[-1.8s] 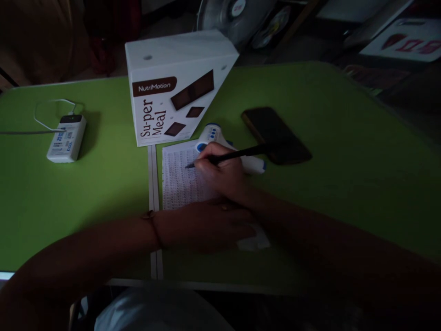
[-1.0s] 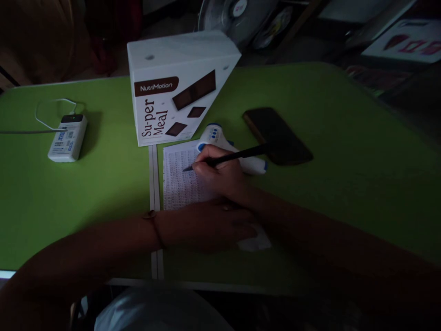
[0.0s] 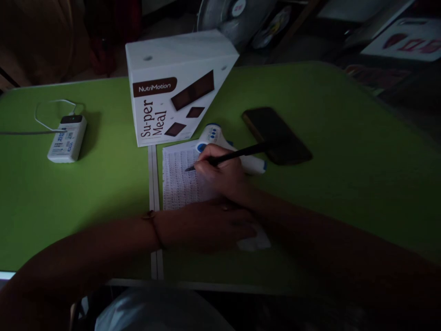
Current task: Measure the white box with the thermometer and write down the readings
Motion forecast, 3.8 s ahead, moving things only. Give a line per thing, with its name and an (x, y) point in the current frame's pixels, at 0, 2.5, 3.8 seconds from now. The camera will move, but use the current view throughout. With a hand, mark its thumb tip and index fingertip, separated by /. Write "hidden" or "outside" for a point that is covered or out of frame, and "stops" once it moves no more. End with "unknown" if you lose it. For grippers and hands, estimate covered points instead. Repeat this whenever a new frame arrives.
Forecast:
black pen: (236, 154) (202, 197) (202, 197)
white and blue infrared thermometer: (225, 147) (216, 135) (210, 139)
white NutriMotion Super Meal box: (174, 92) (181, 104) (183, 105)
left hand: (237, 236)/(246, 233) (164, 132)/(153, 117) (167, 132)/(154, 117)
right hand: (195, 164)/(202, 167) (197, 140)/(190, 147) (189, 147)/(187, 152)

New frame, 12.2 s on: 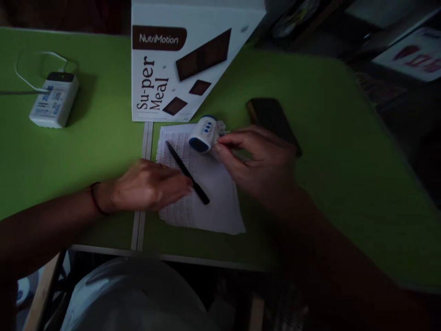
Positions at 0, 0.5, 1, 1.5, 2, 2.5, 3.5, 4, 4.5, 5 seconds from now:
black pen: (188, 174) (188, 174) (188, 174) (210, 155) (226, 166) (234, 165) (227, 167) (229, 167) stops
left hand: (191, 190)/(186, 190) (184, 172)/(175, 180) (191, 198)/(177, 196) (184, 222)/(192, 209) (186, 217)/(198, 216) stops
right hand: (215, 145)/(212, 150) (219, 140)/(213, 141) (193, 164)/(195, 162) (213, 156)/(191, 146) (211, 150)/(186, 151) (192, 158)/(195, 162) (191, 160)/(191, 163) (192, 159)/(194, 164) (187, 157)/(192, 164) (192, 158)/(195, 162)

